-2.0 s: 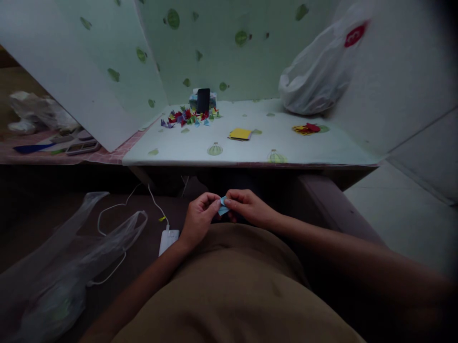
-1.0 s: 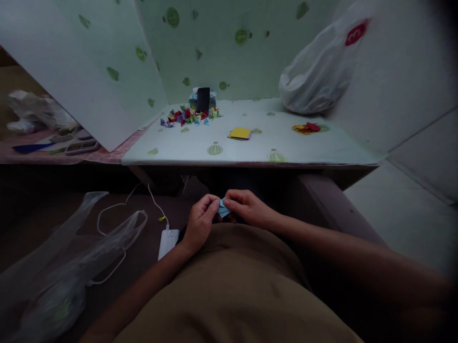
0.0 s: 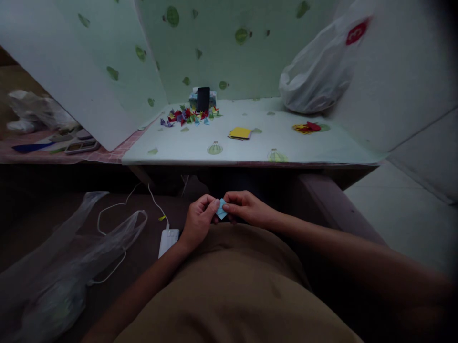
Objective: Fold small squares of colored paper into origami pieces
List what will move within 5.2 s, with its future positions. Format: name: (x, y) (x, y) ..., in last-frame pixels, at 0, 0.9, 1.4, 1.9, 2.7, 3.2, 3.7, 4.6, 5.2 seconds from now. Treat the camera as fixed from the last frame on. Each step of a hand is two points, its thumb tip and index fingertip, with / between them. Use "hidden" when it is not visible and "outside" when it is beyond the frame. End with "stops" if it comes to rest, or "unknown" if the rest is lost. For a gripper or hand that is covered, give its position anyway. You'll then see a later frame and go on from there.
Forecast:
left hand: (220, 200)/(218, 210) (222, 208)/(214, 202) (221, 206)/(217, 205) (221, 206)/(217, 207) (221, 206)/(216, 207) (215, 199)/(217, 206) (218, 201)/(219, 212) (220, 202)/(219, 212) (214, 200)/(216, 202)

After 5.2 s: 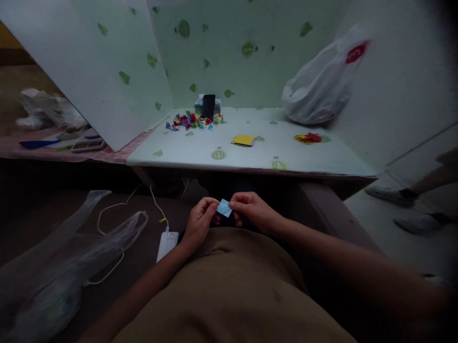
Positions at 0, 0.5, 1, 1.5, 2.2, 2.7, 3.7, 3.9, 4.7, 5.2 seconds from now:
small light blue origami paper: (224, 208) (220, 205) (225, 209) (225, 211) (225, 213) (224, 213) (223, 213) (224, 213) (225, 214) (228, 216)
left hand: (217, 204)/(219, 206) (221, 206)/(219, 210) (225, 209)/(224, 212) (224, 209)/(221, 206) (220, 210)/(220, 211) (221, 210)/(218, 210) (218, 210)/(219, 210) (219, 210)/(220, 211) (223, 211)/(220, 211) (224, 213)/(223, 213)

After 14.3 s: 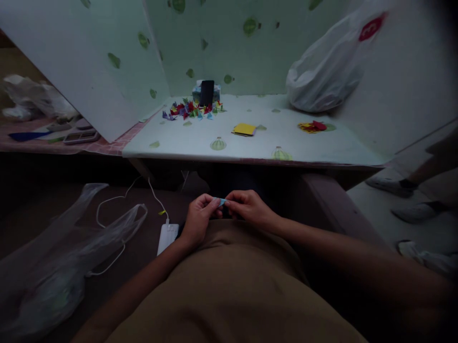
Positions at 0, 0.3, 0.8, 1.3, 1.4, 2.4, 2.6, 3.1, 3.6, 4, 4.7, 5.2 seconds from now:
left hand: (221, 199)/(218, 206) (221, 200)/(218, 206) (223, 201)/(221, 206) (225, 201)/(225, 207) (228, 204)/(224, 212) (224, 200)/(225, 211) (228, 204)/(225, 213) (220, 203)/(220, 207) (214, 198)/(219, 196) (223, 201)/(222, 204) (222, 201)/(217, 197) (223, 201)/(217, 197)

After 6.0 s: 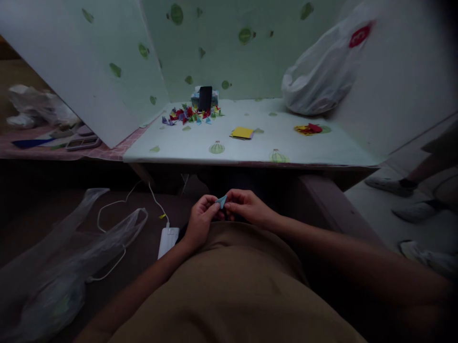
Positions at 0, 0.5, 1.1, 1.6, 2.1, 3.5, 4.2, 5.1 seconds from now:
small light blue origami paper: (223, 201) (223, 201) (222, 202) (224, 203) (223, 204) (220, 204) (220, 211) (223, 209)

